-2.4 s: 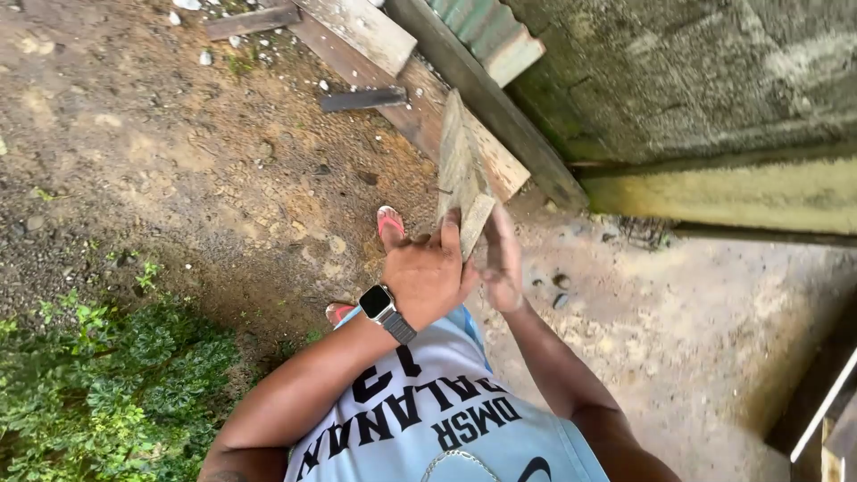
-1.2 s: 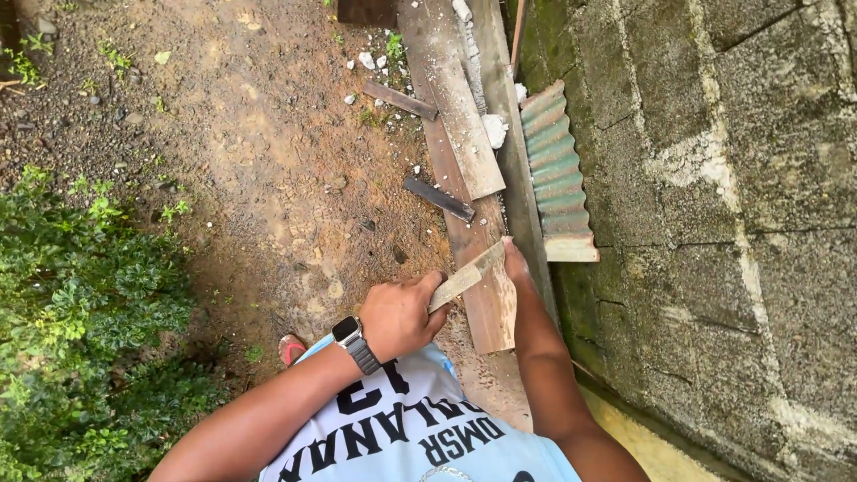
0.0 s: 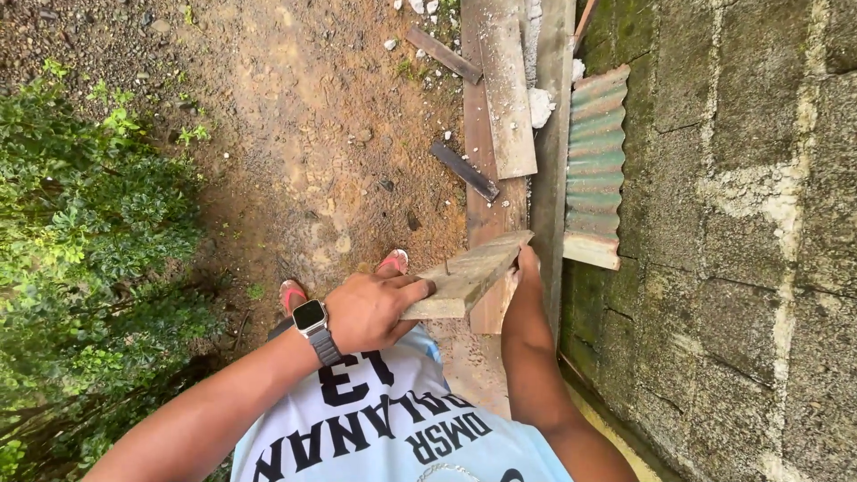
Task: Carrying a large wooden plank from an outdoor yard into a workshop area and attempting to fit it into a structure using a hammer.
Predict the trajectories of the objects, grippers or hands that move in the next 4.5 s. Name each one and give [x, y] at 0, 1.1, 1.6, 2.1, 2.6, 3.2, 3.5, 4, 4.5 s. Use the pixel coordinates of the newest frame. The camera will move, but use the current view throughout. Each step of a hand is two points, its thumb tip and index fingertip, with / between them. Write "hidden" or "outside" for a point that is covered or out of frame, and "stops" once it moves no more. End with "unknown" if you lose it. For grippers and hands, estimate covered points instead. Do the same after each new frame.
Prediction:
long wooden plank with nail: [475, 272] [453, 277] [459, 270] [474, 282] [485, 293] [460, 322] [427, 331] [423, 309] outside
left hand: [413, 322]/[428, 291] [404, 312]/[408, 283] [405, 309]/[410, 278] [421, 318]/[443, 295] [459, 327]/[489, 317] [421, 399]/[457, 340] [347, 341]/[383, 329] [222, 232]/[250, 223] [296, 418]/[322, 377]
right hand: [511, 255]/[511, 263] [503, 262]/[502, 269] [513, 264]/[510, 268] [509, 292]/[501, 291] [503, 346]/[502, 328] [336, 350]/[412, 347] [388, 365]/[412, 391] [433, 339]/[451, 366] outside

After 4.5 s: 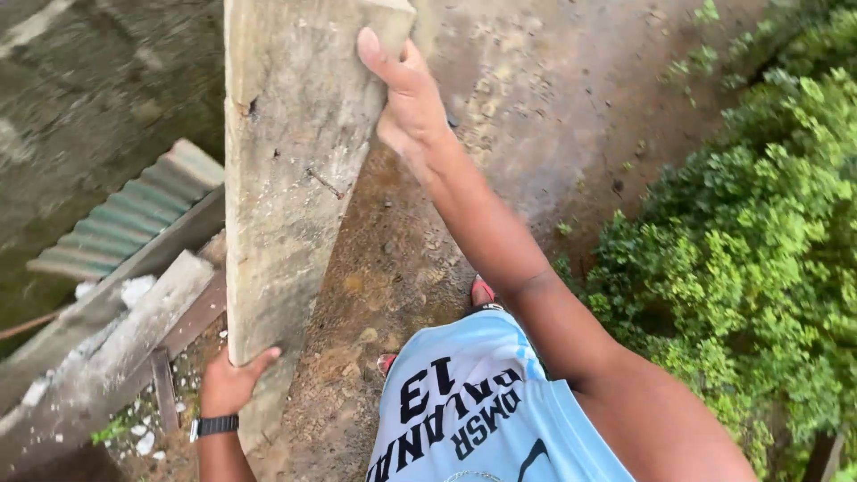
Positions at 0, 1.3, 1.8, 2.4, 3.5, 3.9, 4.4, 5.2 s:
long wooden plank with nail: [288, 201] [509, 99] outside [538, 58] [541, 25] [530, 8] outside outside
left hand: [277, 351]/[257, 350] [514, 116]/[496, 125] [569, 6]/[541, 16] [553, 62]/[527, 74] [567, 28]/[542, 46] [551, 6]/[544, 19] outside outside
right hand: [360, 42]/[354, 26] [738, 41]/[740, 42] [738, 75]/[732, 93] outside outside outside outside outside

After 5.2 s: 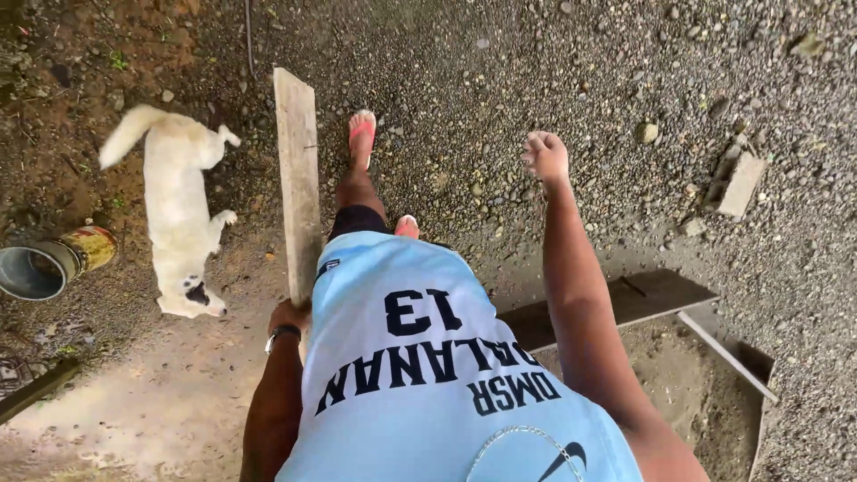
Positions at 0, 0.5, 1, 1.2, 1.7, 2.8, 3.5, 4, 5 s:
long wooden plank with nail: [304, 268] [259, 60] outside outside outside outside outside outside outside
left hand: [311, 303]/[301, 311] [272, 81]/[264, 98] outside outside outside outside outside outside outside
right hand: [530, 142]/[530, 145] [488, 55]/[493, 71] outside outside outside outside outside outside unknown

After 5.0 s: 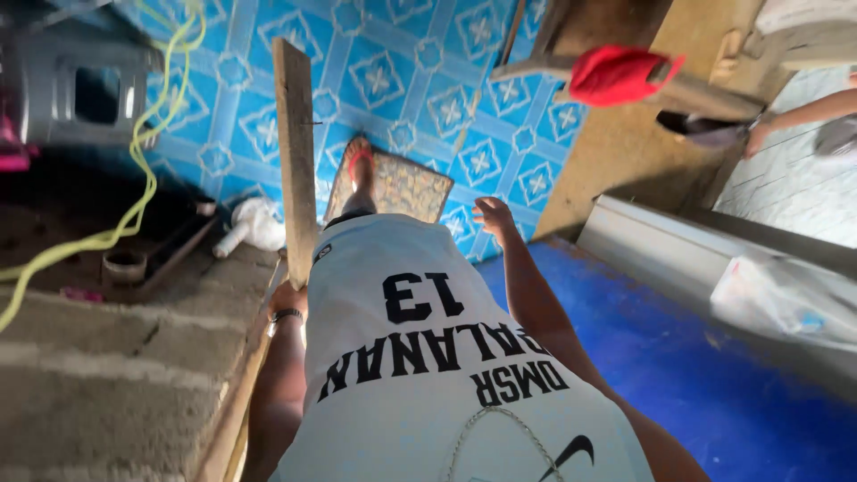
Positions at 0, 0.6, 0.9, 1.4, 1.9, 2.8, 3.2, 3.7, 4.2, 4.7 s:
long wooden plank with nail: [301, 254] outside outside outside outside hidden hidden hidden hidden hidden
left hand: [309, 282]/[294, 281] [262, 33]/[249, 46] outside outside outside unknown
right hand: [476, 198]/[478, 199] [492, 54]/[499, 68] outside outside outside outside unknown

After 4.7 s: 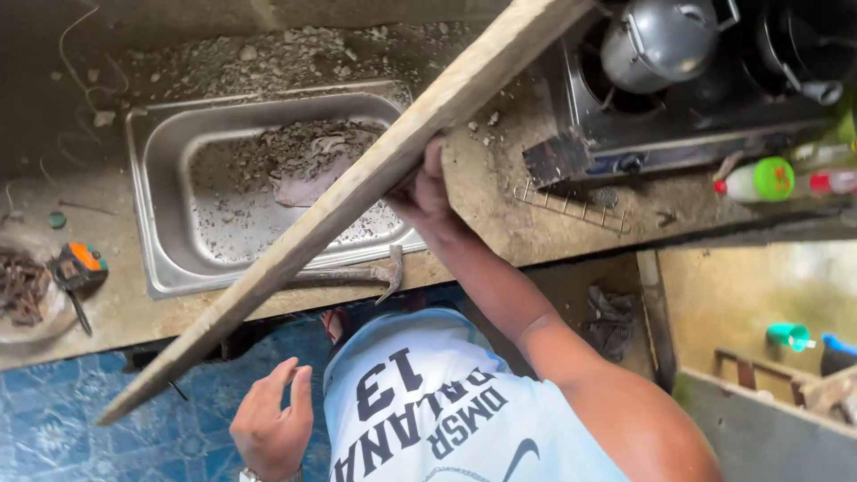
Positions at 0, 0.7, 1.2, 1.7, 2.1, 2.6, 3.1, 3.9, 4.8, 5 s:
long wooden plank with nail: [382, 167] outside outside outside outside outside outside outside outside outside
left hand: [302, 369]/[292, 363] [288, 325]/[280, 325] [325, 270]/[310, 273] [321, 274]/[312, 275] [325, 278]/[315, 279] [324, 280]/[313, 278] [319, 275]/[310, 273] stops
right hand: [439, 138]/[376, 122] outside outside outside outside outside outside outside outside outside

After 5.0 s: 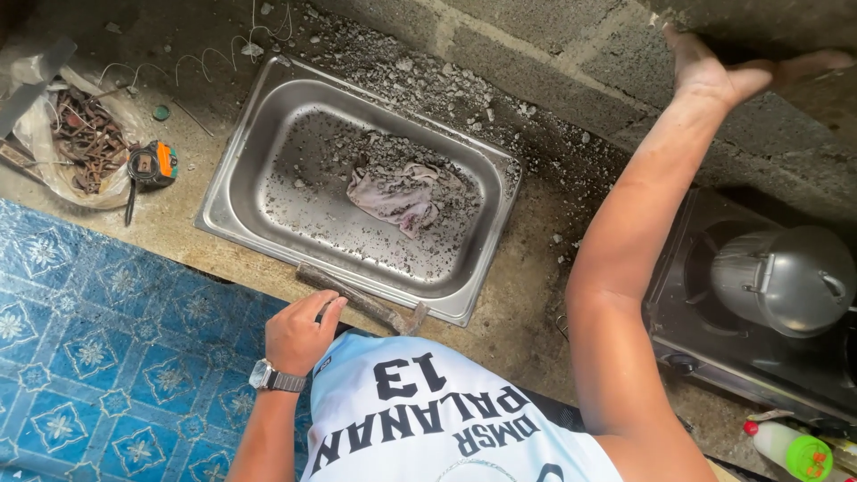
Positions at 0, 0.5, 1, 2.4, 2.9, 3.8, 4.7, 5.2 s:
long wooden plank with nail: [703, 13] [712, 18] [714, 17] [678, 35] [618, 70] [362, 294] [295, 266] [297, 253]
left hand: [341, 303]/[336, 295] [340, 303]/[336, 295] [340, 304]/[336, 297] [344, 305]/[339, 297] [345, 302]/[342, 293] [102, 399]/[170, 344] [61, 288]/[102, 263] outside/[48, 274]
right hand: [837, 60]/[768, 29] [790, 61]/[719, 57] [790, 57]/[720, 50] [814, 118]/[781, 72] [775, 179]/[728, 98] [482, 265]/[429, 238] [416, 273]/[361, 248] [428, 281]/[413, 276]

